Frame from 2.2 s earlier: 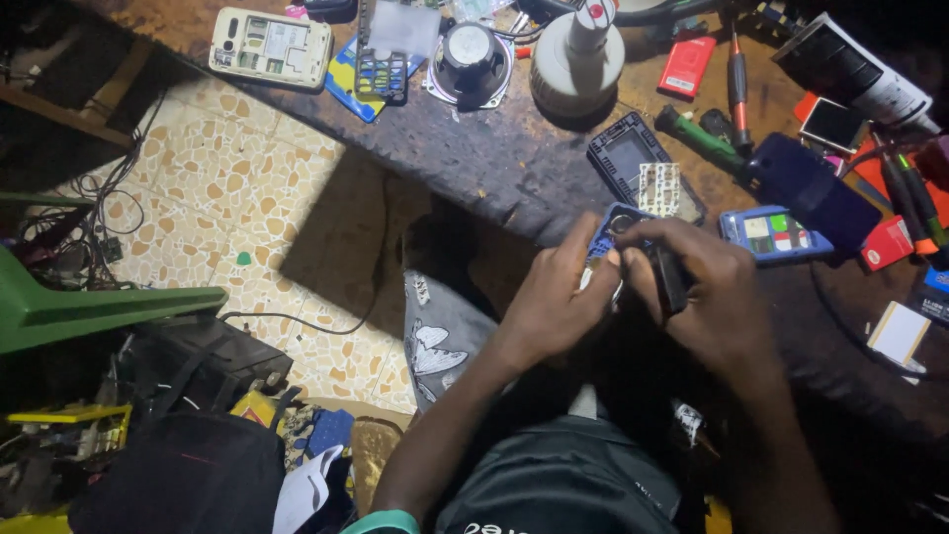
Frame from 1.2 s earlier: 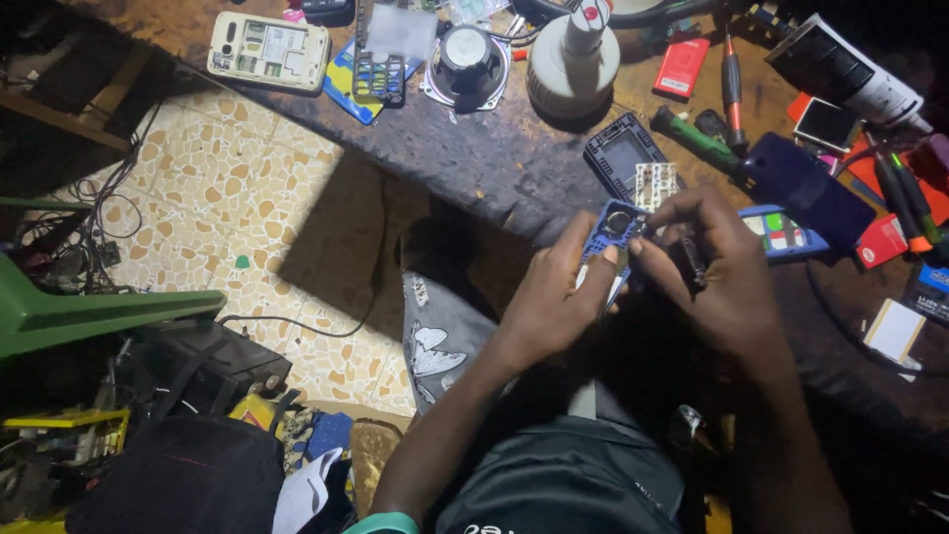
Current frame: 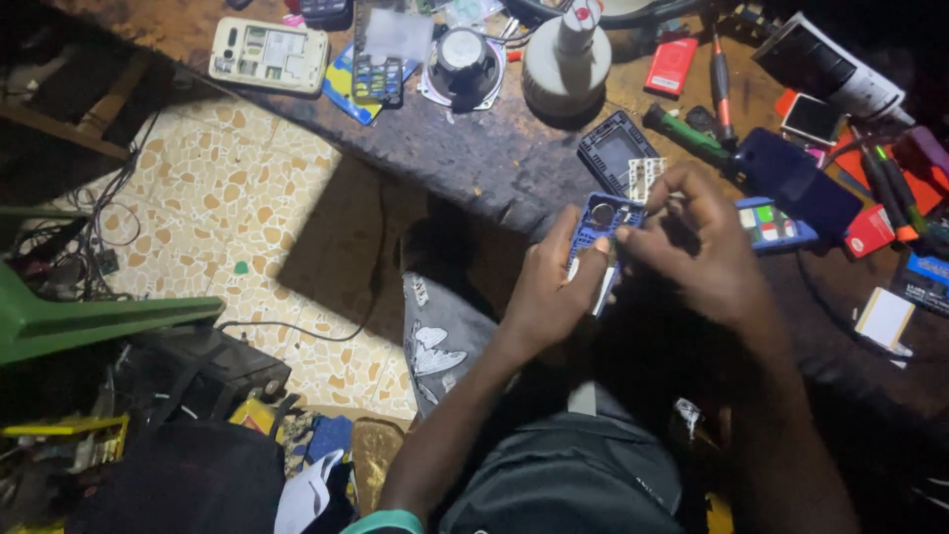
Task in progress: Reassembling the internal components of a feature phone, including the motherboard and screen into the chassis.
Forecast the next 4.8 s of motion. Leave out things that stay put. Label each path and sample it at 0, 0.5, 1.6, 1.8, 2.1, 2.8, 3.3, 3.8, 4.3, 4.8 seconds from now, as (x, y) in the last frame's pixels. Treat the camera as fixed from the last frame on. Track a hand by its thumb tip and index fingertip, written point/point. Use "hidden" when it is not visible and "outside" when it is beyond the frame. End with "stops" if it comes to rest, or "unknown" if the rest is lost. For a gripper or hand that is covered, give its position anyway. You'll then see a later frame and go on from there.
left hand: (604, 244)/(610, 242) (609, 244)/(605, 240) (604, 242)/(612, 235) (600, 240)/(610, 225) (600, 245)/(607, 230) (592, 248)/(602, 241) (600, 251)/(612, 242) (601, 253)/(612, 241) (602, 256)/(604, 246) (607, 268)/(608, 243)
right hand: (624, 233)/(650, 207) (618, 239)/(631, 199) (624, 238)/(636, 197) (669, 239)/(680, 212) (719, 264)/(710, 225) (608, 239)/(634, 202) (616, 235)/(635, 200) (612, 236)/(629, 201) (624, 237)/(627, 199) (606, 243)/(627, 198)

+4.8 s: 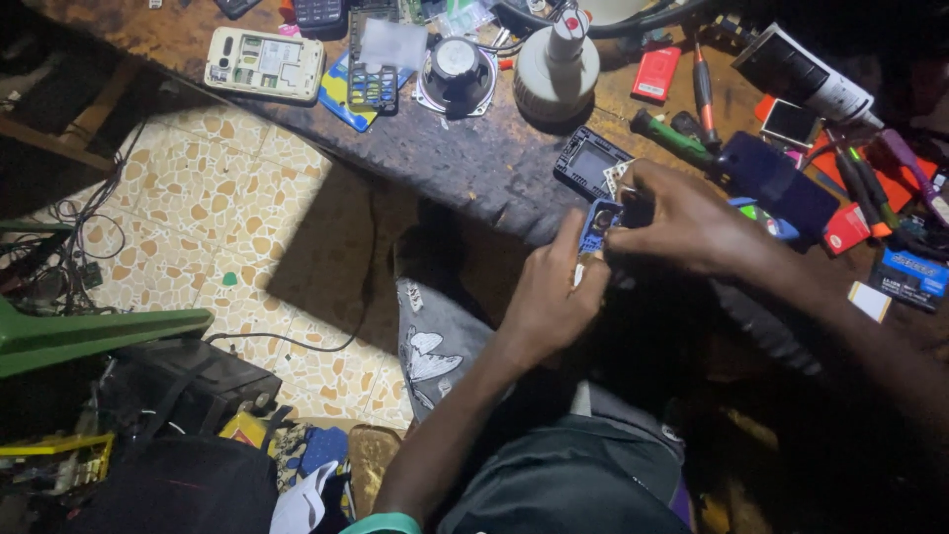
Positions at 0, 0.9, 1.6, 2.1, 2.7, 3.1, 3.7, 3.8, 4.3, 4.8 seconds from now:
right hand: (600, 240)/(619, 197) (611, 235)/(614, 204) (607, 234)/(620, 203) (612, 231)/(616, 200) (603, 241)/(610, 195) (617, 231)/(614, 223) (604, 239)/(620, 225) (607, 239)/(625, 227) (592, 233)/(622, 231) (590, 239)/(606, 219)

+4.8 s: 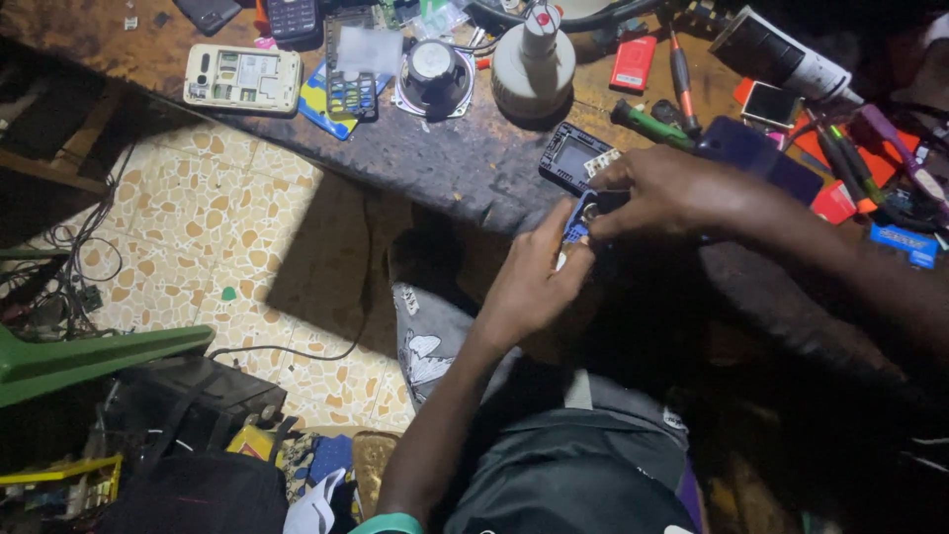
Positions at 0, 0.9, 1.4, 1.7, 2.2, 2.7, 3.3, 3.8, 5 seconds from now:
left hand: (584, 248)/(592, 227) (584, 237)/(590, 233) (588, 243)/(591, 231) (589, 246)/(591, 235) (590, 253)/(588, 238) (588, 258)/(589, 231) (592, 248)/(591, 232) (566, 228)/(588, 219) (563, 236)/(605, 239)
right hand: (577, 232)/(593, 212) (611, 228)/(621, 189) (591, 243)/(598, 207) (598, 231)/(606, 204) (603, 228)/(598, 202) (603, 236)/(606, 207) (605, 248)/(584, 204) (635, 211)/(623, 193) (585, 208)/(597, 192)

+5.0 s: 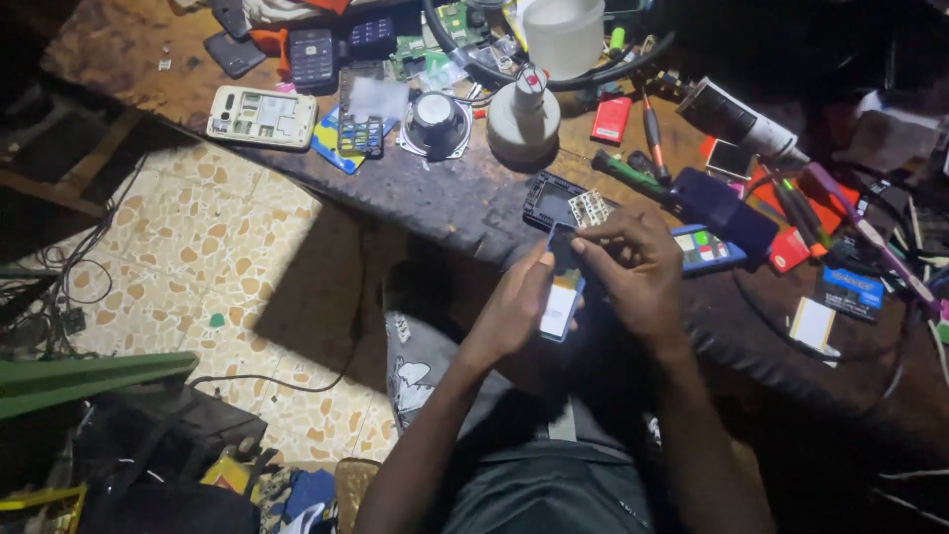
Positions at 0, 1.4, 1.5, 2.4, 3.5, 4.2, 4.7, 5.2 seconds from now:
blue phone chassis with motherboard and screen: (564, 282) (578, 303) (578, 306) (594, 331) (592, 334) (590, 341) (605, 347) (589, 343)
small black plastic inner cover: (565, 249) (586, 270) (589, 272) (607, 298) (603, 303) (605, 311) (619, 308) hidden
left hand: (549, 267)/(587, 271) (574, 275)/(599, 290) (577, 281)/(601, 297) (591, 305)/(614, 315) (565, 309)/(617, 330) (550, 319)/(620, 315) (557, 326)/(622, 331) (556, 322)/(602, 311)
right hand: (570, 244)/(580, 230) (599, 265)/(581, 286) (595, 270)/(583, 290) (592, 285)/(595, 310) (607, 299)/(603, 313) (601, 401)/(607, 348) (638, 338)/(635, 326) (606, 317)/(605, 298)

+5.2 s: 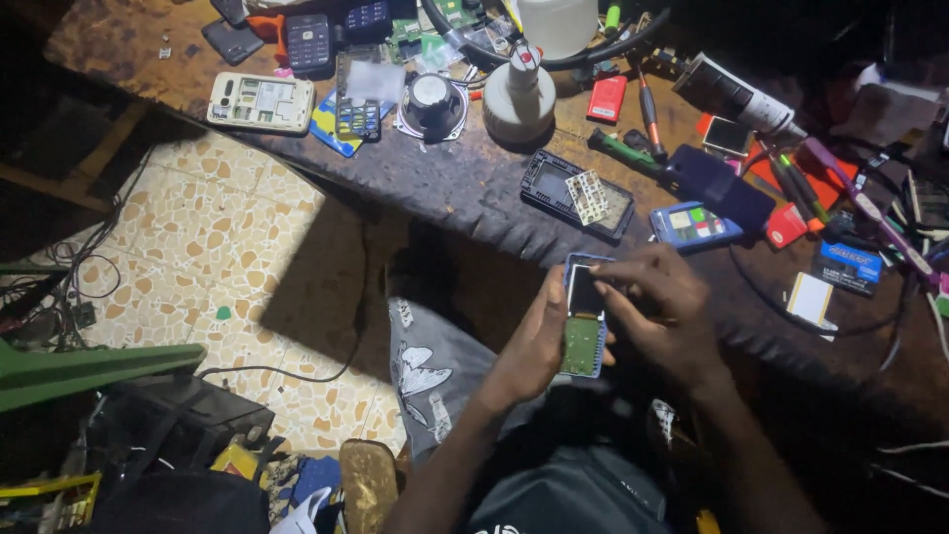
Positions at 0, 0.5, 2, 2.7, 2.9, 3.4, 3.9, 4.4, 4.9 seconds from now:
blue phone chassis with motherboard and screen: (584, 316) (472, 202) (463, 170) (472, 172) stops
white keypad dome sheet: (589, 197) (588, 192) (697, 286) stops
purple toothbrush: (860, 197) (860, 197) (860, 197) (860, 197) (860, 197) (860, 197) (860, 197) (869, 198) (766, 331)
left hand: (549, 292)/(596, 284) (509, 211)/(452, 165) (494, 180)/(448, 129) (497, 173)/(478, 150) (648, 306)/(647, 268) (673, 351)/(705, 299) (663, 349)/(692, 303) (655, 355)/(701, 311) (664, 353)/(691, 311)
right hand: (600, 290)/(599, 270) (583, 231)/(600, 206) (770, 309)/(752, 307) (747, 306)/(740, 332) (734, 318)/(753, 301) (731, 336)/(744, 283) (854, 307)/(858, 304) (892, 245)/(905, 226) (762, 366)/(765, 315)

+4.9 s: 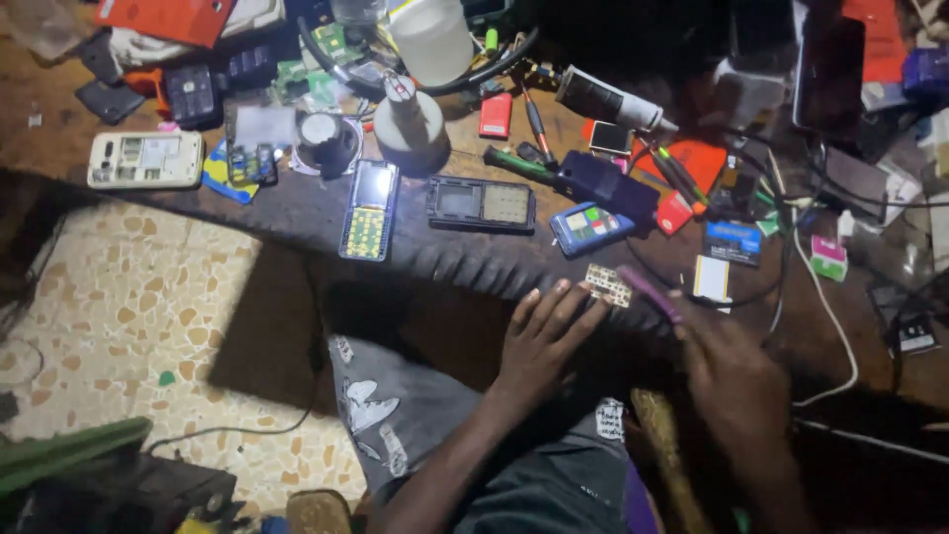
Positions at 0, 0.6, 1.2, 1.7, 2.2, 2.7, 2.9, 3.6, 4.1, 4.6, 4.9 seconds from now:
white keypad dome sheet: (608, 285) (608, 281) (610, 285) (609, 286) (604, 279) (619, 279) (623, 277) (636, 257) (650, 256) (648, 264) (612, 275)
purple toothbrush: (672, 313) (632, 306) (687, 301) (688, 320) (659, 322) (660, 317) (649, 320) (687, 305) (726, 306) (637, 292) (614, 311)
left hand: (587, 350)/(602, 305) (585, 365)/(606, 304) (587, 362)/(611, 307) (585, 337)/(599, 311) (586, 340)/(584, 303) (594, 315)/(598, 270) (596, 315)/(595, 268) (593, 321)/(599, 278) (607, 317)/(611, 274) (564, 361)/(591, 314) (576, 328)/(589, 303)
right hand: (676, 346)/(670, 298) (657, 332)/(653, 298) (686, 330)/(685, 304) (696, 350)/(695, 314) (673, 346)/(673, 305) (672, 344)/(668, 301) (663, 347)/(659, 308) (683, 333)/(686, 297) (684, 326)/(704, 299) (634, 308)/(636, 283) (604, 322)/(609, 300)

